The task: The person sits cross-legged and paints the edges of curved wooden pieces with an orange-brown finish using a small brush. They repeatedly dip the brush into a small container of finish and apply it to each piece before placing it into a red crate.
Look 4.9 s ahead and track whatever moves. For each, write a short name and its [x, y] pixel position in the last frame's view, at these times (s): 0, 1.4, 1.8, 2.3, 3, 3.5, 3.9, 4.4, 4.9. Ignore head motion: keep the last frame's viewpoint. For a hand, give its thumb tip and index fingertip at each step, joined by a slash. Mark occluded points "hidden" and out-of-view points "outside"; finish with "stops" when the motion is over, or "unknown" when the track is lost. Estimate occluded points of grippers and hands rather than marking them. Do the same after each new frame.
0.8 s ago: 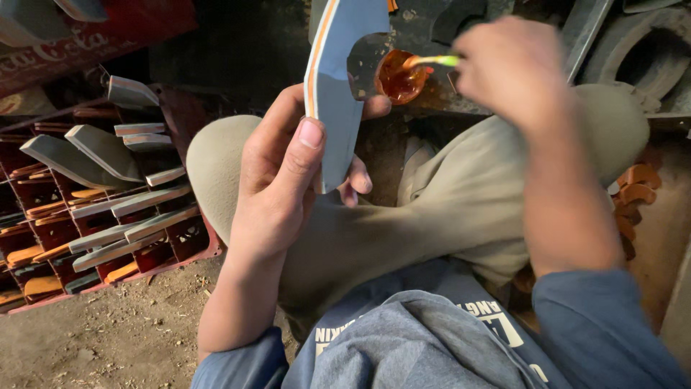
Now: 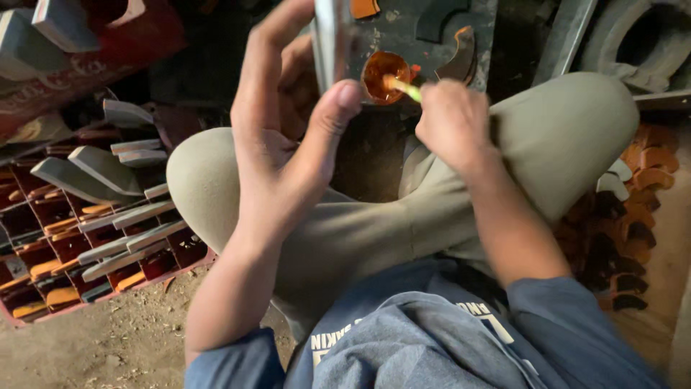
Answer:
curved gray laminated piece: [333, 41] [268, 60] [265, 65] [280, 52] outside outside outside [313, 3] [328, 11]
green-handled toothbrush: [413, 93] [464, 70] [504, 53] [443, 78] [413, 60] [406, 54] [384, 59] [413, 8] outside
left hand: [351, 89]/[312, 14] [297, 103]/[241, 49] [291, 110]/[235, 61] [301, 108]/[244, 57] [307, 83]/[247, 19] [302, 70]/[243, 1] [300, 73]/[240, 3] [297, 83]/[245, 7] [300, 92]/[257, 13]
right hand: [430, 94]/[429, 93] [482, 99]/[479, 89] [525, 110]/[519, 91] [460, 102]/[458, 91] [435, 78]/[434, 60] [430, 61]/[424, 43] [415, 63]/[409, 48] [433, 35]/[431, 21] [467, 19]/[466, 9]

